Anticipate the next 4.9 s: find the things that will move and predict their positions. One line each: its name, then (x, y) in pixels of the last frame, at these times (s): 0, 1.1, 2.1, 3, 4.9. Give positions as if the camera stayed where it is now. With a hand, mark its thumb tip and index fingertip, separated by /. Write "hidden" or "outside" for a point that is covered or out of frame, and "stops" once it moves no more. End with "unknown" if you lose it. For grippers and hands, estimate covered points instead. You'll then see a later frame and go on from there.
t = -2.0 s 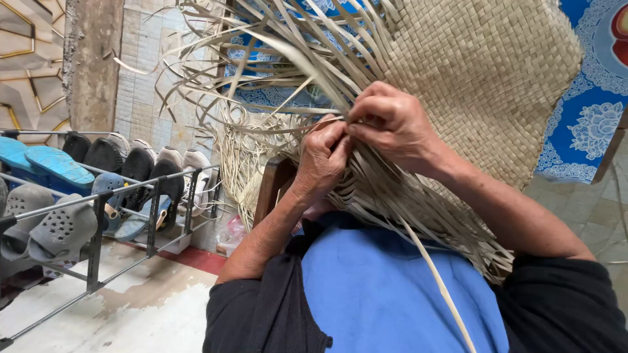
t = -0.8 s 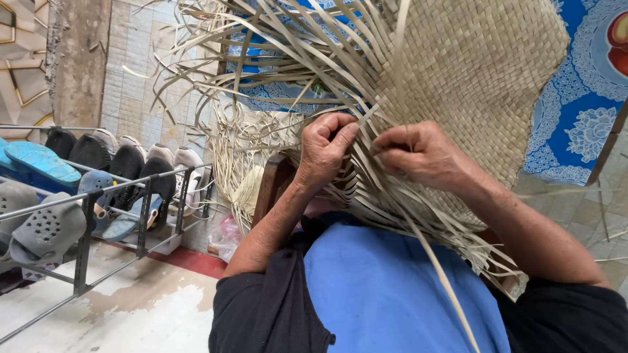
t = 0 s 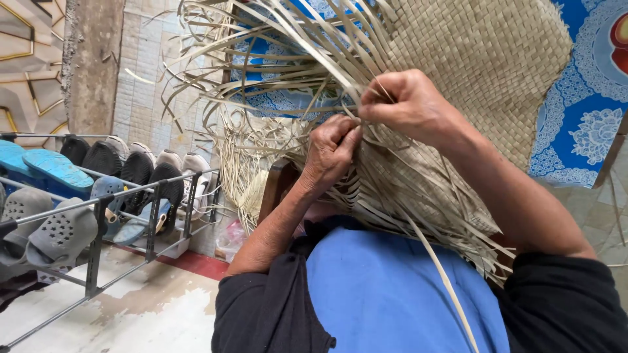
left hand: (360, 125)/(359, 134) (371, 128)/(369, 133) (365, 128)/(358, 137) (367, 121)/(368, 127) (375, 119)/(377, 119)
right hand: (364, 118)/(362, 115) (375, 147)/(381, 146) (368, 115)/(366, 112) (386, 145)/(396, 150) (467, 222)/(410, 255)

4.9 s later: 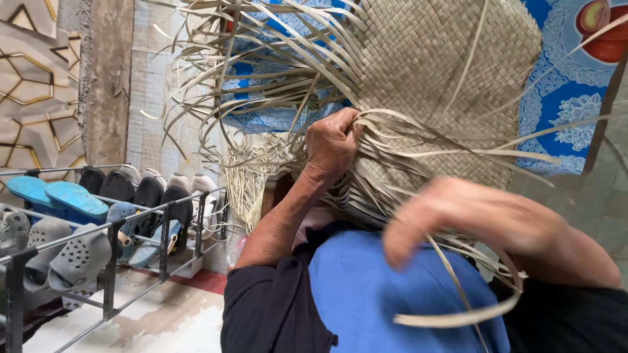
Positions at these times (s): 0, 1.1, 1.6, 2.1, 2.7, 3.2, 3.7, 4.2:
partly woven straw mat with loose strips: (417, 93) (411, 88) (412, 87) (412, 85) (416, 79) (414, 83) (408, 83) (408, 89)
left hand: (357, 125)/(359, 125) (319, 124)/(316, 133) (348, 131)/(348, 156) (364, 119)/(356, 122) (346, 109)/(345, 139) (366, 132)/(342, 124) (205, 140)/(191, 141) (341, 133)/(327, 137)
right hand: (434, 211)/(396, 251) (392, 159)/(404, 163) (396, 172)/(406, 173) (370, 133)/(367, 117) (371, 127)/(376, 113) (361, 125)/(361, 121) (364, 137)/(368, 111) (368, 137)/(369, 132)

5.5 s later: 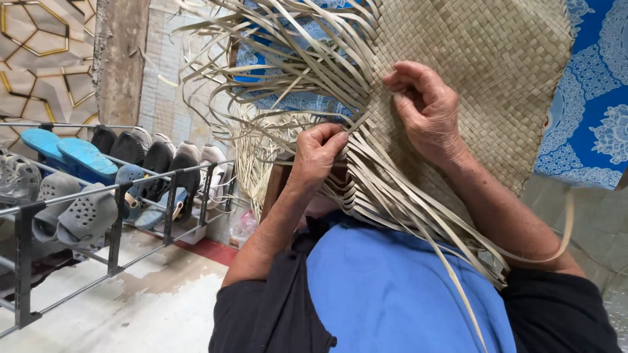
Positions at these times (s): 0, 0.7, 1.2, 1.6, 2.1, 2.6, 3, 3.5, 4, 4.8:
partly woven straw mat with loose strips: (437, 78) (440, 78) (432, 85) (427, 87) (425, 88) (426, 89) (427, 80) (431, 84) (426, 86) (434, 83)
left hand: (346, 135)/(348, 137) (351, 133)/(350, 140) (345, 135)/(348, 135) (351, 132)/(355, 134) (352, 133)/(354, 130) (353, 131)/(355, 127) (356, 131)/(352, 135) (352, 129)/(353, 136) (357, 126)/(356, 131) (368, 131)/(364, 126)
right hand: (395, 92)/(394, 68) (404, 91)/(401, 69) (345, 129)/(342, 123) (355, 155)/(358, 150) (369, 146)/(375, 143) (373, 158)/(367, 157) (358, 130)/(342, 115) (356, 133)/(360, 128) (377, 152)/(392, 153) (374, 130)/(364, 129)

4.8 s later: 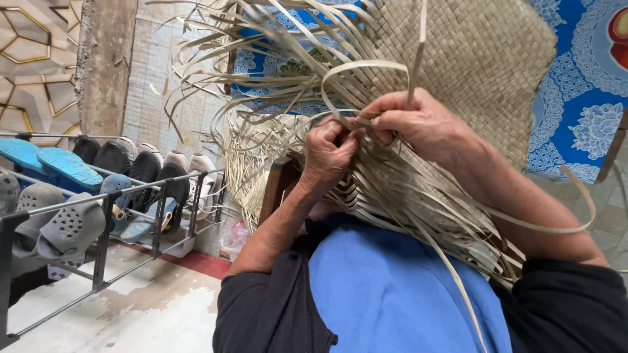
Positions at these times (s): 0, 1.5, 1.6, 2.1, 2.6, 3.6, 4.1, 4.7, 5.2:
left hand: (365, 130)/(360, 126) (366, 125)/(364, 123) (367, 125)/(362, 128) (359, 121)/(353, 135) (365, 117)/(363, 129) (360, 106)/(364, 114) (292, 83)/(291, 95) (367, 128)/(352, 149) (372, 131)/(356, 113)
right hand: (373, 128)/(362, 127) (384, 127)/(380, 128) (377, 123)/(371, 124) (364, 112)/(371, 113) (382, 130)/(410, 134) (420, 175)/(422, 171) (414, 173)/(419, 173) (474, 134)/(490, 126) (372, 110)/(365, 100)

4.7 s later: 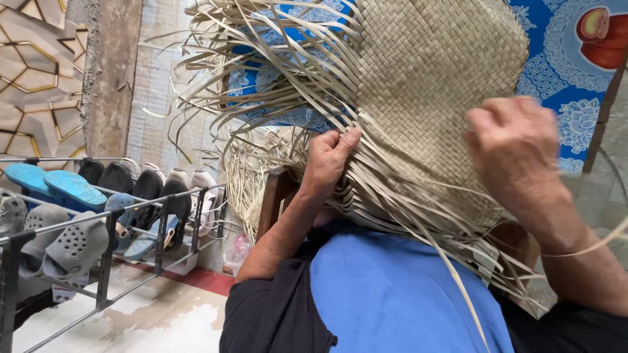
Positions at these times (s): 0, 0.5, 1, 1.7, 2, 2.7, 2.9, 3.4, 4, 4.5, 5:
partly woven straw mat with loose strips: (410, 92) (412, 81) (412, 74) (417, 79) (419, 81) (415, 81) (415, 80) (418, 87) (426, 78) (414, 88) (411, 88)
left hand: (358, 132)/(345, 153) (363, 135)/(347, 118) (351, 127)/(341, 128) (267, 118)/(200, 121) (363, 116)/(347, 111) (338, 132)/(338, 135) (339, 136)/(337, 138) (341, 130)/(331, 118) (389, 135)/(383, 137) (353, 105)/(352, 106) (301, 83)/(298, 82)
right hand: (461, 132)/(475, 124) (363, 115)/(355, 106) (367, 109)/(368, 111) (370, 119)/(362, 77) (373, 123)/(383, 64) (384, 109)/(385, 67) (383, 115)/(387, 72) (395, 106)/(392, 75) (398, 112)/(390, 91) (376, 153)/(383, 158) (381, 155)/(386, 160)

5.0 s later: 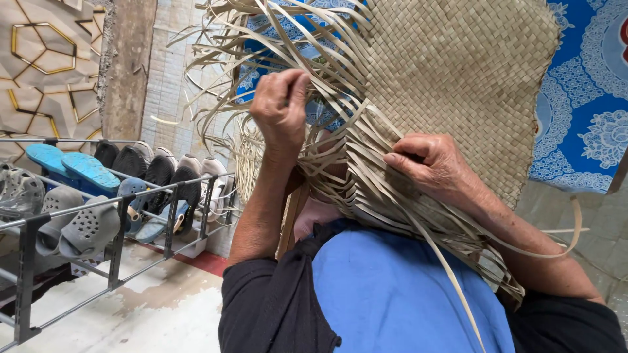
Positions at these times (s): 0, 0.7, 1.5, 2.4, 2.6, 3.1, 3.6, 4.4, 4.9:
left hand: (305, 78)/(303, 77) (349, 118)/(337, 117) (339, 122)/(339, 123) (340, 126)/(345, 124) (341, 126)/(345, 123) (347, 128)/(347, 128) (351, 130)/(346, 131) (342, 124)/(343, 136) (348, 127)/(343, 141)
right hand: (386, 158)/(392, 162) (365, 137)/(386, 80) (375, 129)/(394, 80) (335, 123)/(337, 116) (350, 144)/(355, 137) (362, 141)/(364, 136) (361, 128)/(348, 121) (352, 143)/(356, 137) (370, 140)/(381, 143)

